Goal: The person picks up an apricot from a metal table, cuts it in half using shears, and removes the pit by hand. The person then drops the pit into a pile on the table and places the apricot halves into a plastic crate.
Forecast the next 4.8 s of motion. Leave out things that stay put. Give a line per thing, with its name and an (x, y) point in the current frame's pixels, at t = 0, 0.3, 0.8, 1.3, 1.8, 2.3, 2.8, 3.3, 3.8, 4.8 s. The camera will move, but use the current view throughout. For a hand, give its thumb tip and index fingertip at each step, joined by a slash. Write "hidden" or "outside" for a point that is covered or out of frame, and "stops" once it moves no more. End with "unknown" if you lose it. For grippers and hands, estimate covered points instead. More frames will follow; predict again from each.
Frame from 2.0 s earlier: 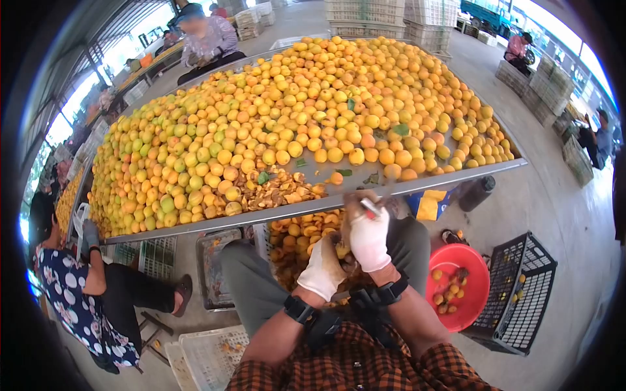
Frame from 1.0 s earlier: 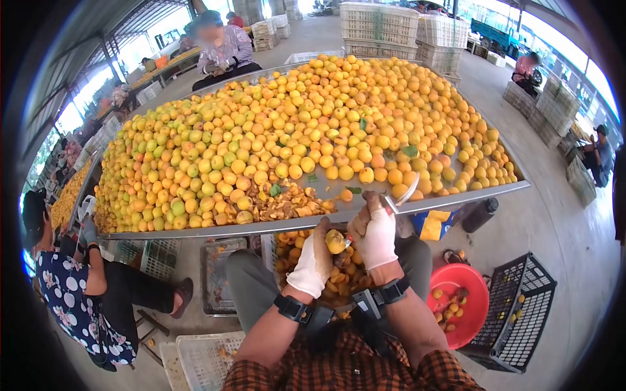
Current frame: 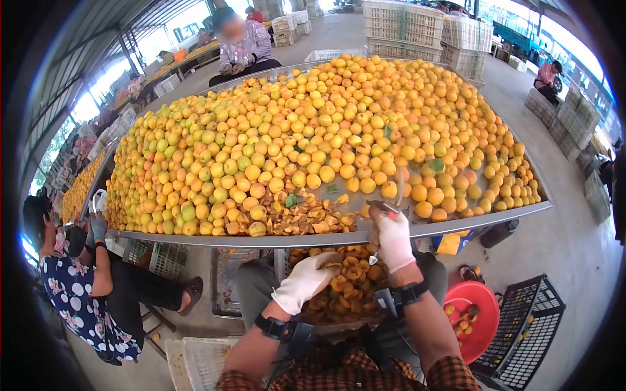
curved knife with red handle: (390, 209) (401, 214) (394, 217) (379, 261) (371, 276) (377, 287) (382, 289) (386, 293) (388, 295) (439, 249)
yellow-orange apricot: (313, 181) (315, 179) (343, 197) (356, 254) (354, 265) (362, 273) (368, 276) (369, 280) (369, 288) (388, 281)
left hand: (338, 270)/(340, 258) (317, 186)/(311, 176) (346, 210)/(340, 186) (348, 254)/(362, 241) (341, 263)/(359, 257) (369, 279)/(368, 264) (369, 281)/(372, 267) (371, 290)/(376, 270) (373, 297)/(378, 278) (383, 282)/(389, 276)
right hand: (372, 210)/(373, 208) (382, 215)/(380, 212) (377, 217)/(376, 215) (379, 250)/(368, 281) (367, 292)/(371, 273) (374, 294)/(378, 283) (378, 293)/(378, 283) (383, 302)/(381, 292) (385, 308)/(384, 300) (437, 239)/(437, 229)

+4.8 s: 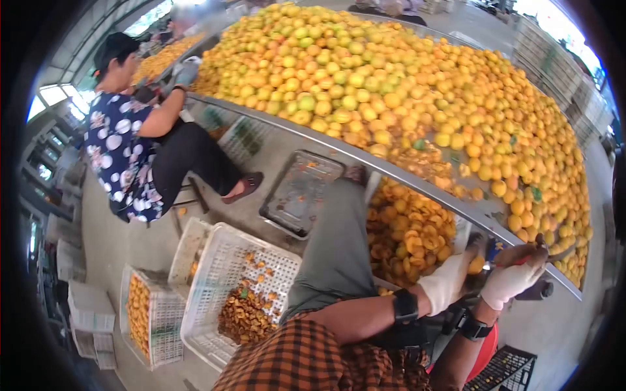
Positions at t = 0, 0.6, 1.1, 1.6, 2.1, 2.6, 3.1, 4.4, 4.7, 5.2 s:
curved knife with red handle: (526, 259) (540, 250) (539, 246) (498, 235) (525, 247) (522, 249) (518, 239) (492, 260) (505, 259) (501, 262)
yellow-orange apricot: (474, 263) (470, 263) (484, 254) (457, 219) (462, 247) (462, 256) (454, 228) hidden hidden hidden
small orange apricot: (476, 194) (476, 194) (476, 194) (476, 194) (476, 194) (476, 194) (476, 194) (478, 196) (494, 204) (484, 235)
left hand: (475, 261)/(478, 259) (470, 245)/(482, 260) (491, 248)/(489, 244) (458, 207)/(462, 217) (461, 229)/(465, 241) (462, 238)/(464, 253) (455, 241)/(463, 229) (479, 194)/(487, 190) (493, 214)/(501, 199) (488, 250)/(492, 230)
right hand: (532, 248)/(531, 242) (550, 250)/(534, 242) (547, 245)/(534, 229) (495, 222)/(492, 219) (526, 224)/(518, 216) (519, 229)/(512, 224) (505, 229)/(502, 224) (485, 251)/(483, 247) (495, 250)/(498, 242) (490, 255)/(497, 236)

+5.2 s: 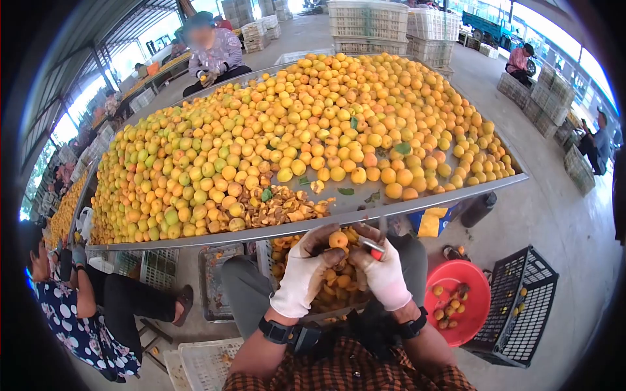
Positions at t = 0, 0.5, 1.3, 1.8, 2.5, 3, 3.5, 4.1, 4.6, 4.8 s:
curved knife with red handle: (373, 248) (373, 253) (347, 259) (353, 264) (359, 274) (362, 271) (359, 274) (401, 215) (373, 224) (379, 220)
small orange apricot: (337, 240) (348, 250) (336, 246) (343, 252) (349, 261) (350, 257) (342, 263) (351, 267) hidden hidden
left hand: (341, 254)/(340, 232) (344, 255)/(349, 237) (323, 248)/(339, 244) (334, 254)/(346, 248) (348, 267)/(353, 250) (346, 262)/(352, 246) (343, 275)/(347, 256) (339, 259)/(355, 262) (344, 267)/(346, 259) (347, 265)/(353, 254)
right hand: (352, 253)/(354, 230) (350, 261)/(347, 255) (346, 276)/(353, 260) (348, 279)/(355, 266) (353, 281)/(353, 269) (353, 278)/(356, 268) (359, 285)/(357, 277) (397, 216)/(383, 203) (373, 215)/(364, 207) (386, 206)/(372, 206)

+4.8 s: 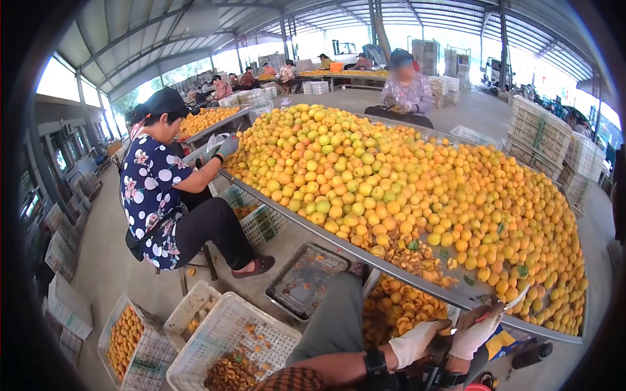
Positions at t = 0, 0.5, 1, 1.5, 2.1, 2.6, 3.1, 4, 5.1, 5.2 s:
curved knife with red handle: (492, 312) (497, 308) (494, 309) (503, 300) (456, 323) (507, 316) (501, 317) (494, 315) (468, 316) (458, 318)
small orange apricot: hidden hidden hidden (441, 333) (434, 334) (443, 328) (441, 337) (442, 322) (429, 306) (427, 312)
left hand: (445, 333)/(452, 328) (449, 319)/(455, 323) (449, 330)/(457, 322) (453, 318)/(452, 326) (444, 310)/(446, 323) (446, 311)/(450, 325) (442, 316)/(448, 327) (447, 306)/(451, 314) (432, 303)/(440, 297) (427, 309)/(431, 298)
right hand: (503, 305)/(494, 300) (501, 298)/(494, 295) (493, 301)/(486, 302) (502, 288)/(497, 289) (446, 322)/(445, 318) (498, 301)/(496, 298) (495, 302)/(491, 301) (500, 300)/(493, 297) (455, 312)/(452, 305) (451, 315)/(449, 310)

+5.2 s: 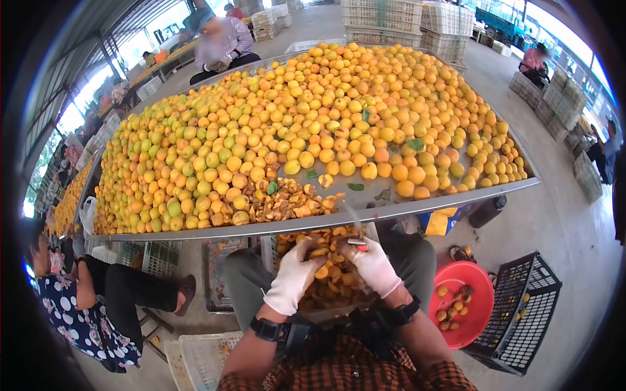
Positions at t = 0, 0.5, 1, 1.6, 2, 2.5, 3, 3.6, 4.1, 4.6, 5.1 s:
curved knife with red handle: (358, 242) (419, 198) (414, 200) (434, 199) (469, 199) (469, 217) (442, 212) (375, 237) (369, 240) (366, 257) (370, 263)
large yellow apricot: hidden hidden hidden hidden hidden hidden (418, 202) (351, 224) (351, 233) (350, 244) (350, 253)
left hand: (316, 253)/(315, 236) (299, 168)/(290, 160) (289, 137)/(269, 129) (381, 188)/(374, 177) (417, 170)/(412, 155) (416, 186)/(420, 174) (411, 201)/(405, 190) (336, 226)/(358, 217) (337, 234)/(357, 228) (345, 248)/(355, 236) (345, 258)/(356, 244)
right hand: (346, 245)/(343, 239) (401, 196)/(396, 195) (397, 199)/(393, 196) (419, 196)/(412, 194) (458, 194)/(451, 192) (459, 210)/(451, 210) (427, 210)/(428, 214) (374, 254)/(377, 233) (357, 257)/(362, 244) (360, 265)/(359, 260) (363, 271)/(359, 266)

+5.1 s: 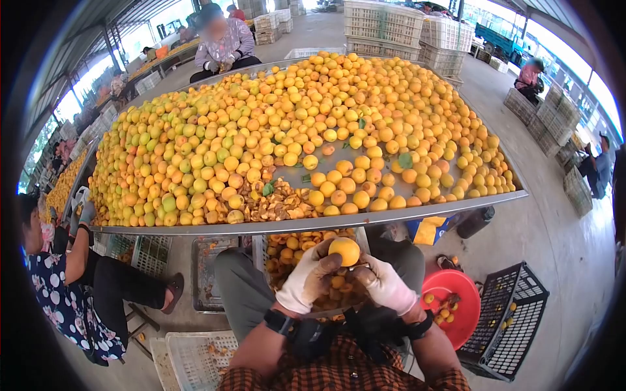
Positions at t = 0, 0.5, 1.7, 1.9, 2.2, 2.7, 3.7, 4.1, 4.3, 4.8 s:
curved knife with red handle: (362, 264) (400, 234) (379, 221) (358, 230) (334, 220) (366, 219) (385, 219) (379, 211) (338, 245) (373, 234)
large yellow apricot: (343, 252) (339, 258) (329, 264) (316, 260) (295, 249) (317, 250) (327, 258) (309, 247) (317, 251) hidden
left hand: (339, 256)/(349, 244) (331, 255)/(346, 250) (329, 257)/(334, 246) (305, 241)/(318, 240) (280, 237)/(294, 239) (324, 261)/(315, 229) (313, 241)/(332, 253) (317, 251)/(322, 244) (320, 265)/(328, 238) (317, 201)/(307, 185)
right hand: (355, 271)/(351, 266) (403, 227)/(386, 231) (358, 212)/(345, 213) (337, 222)/(328, 226) (314, 217)/(313, 218) (356, 202)/(346, 206) (371, 205)/(357, 206) (352, 210)/(346, 213) (323, 256)/(322, 246) (354, 236)/(354, 231)

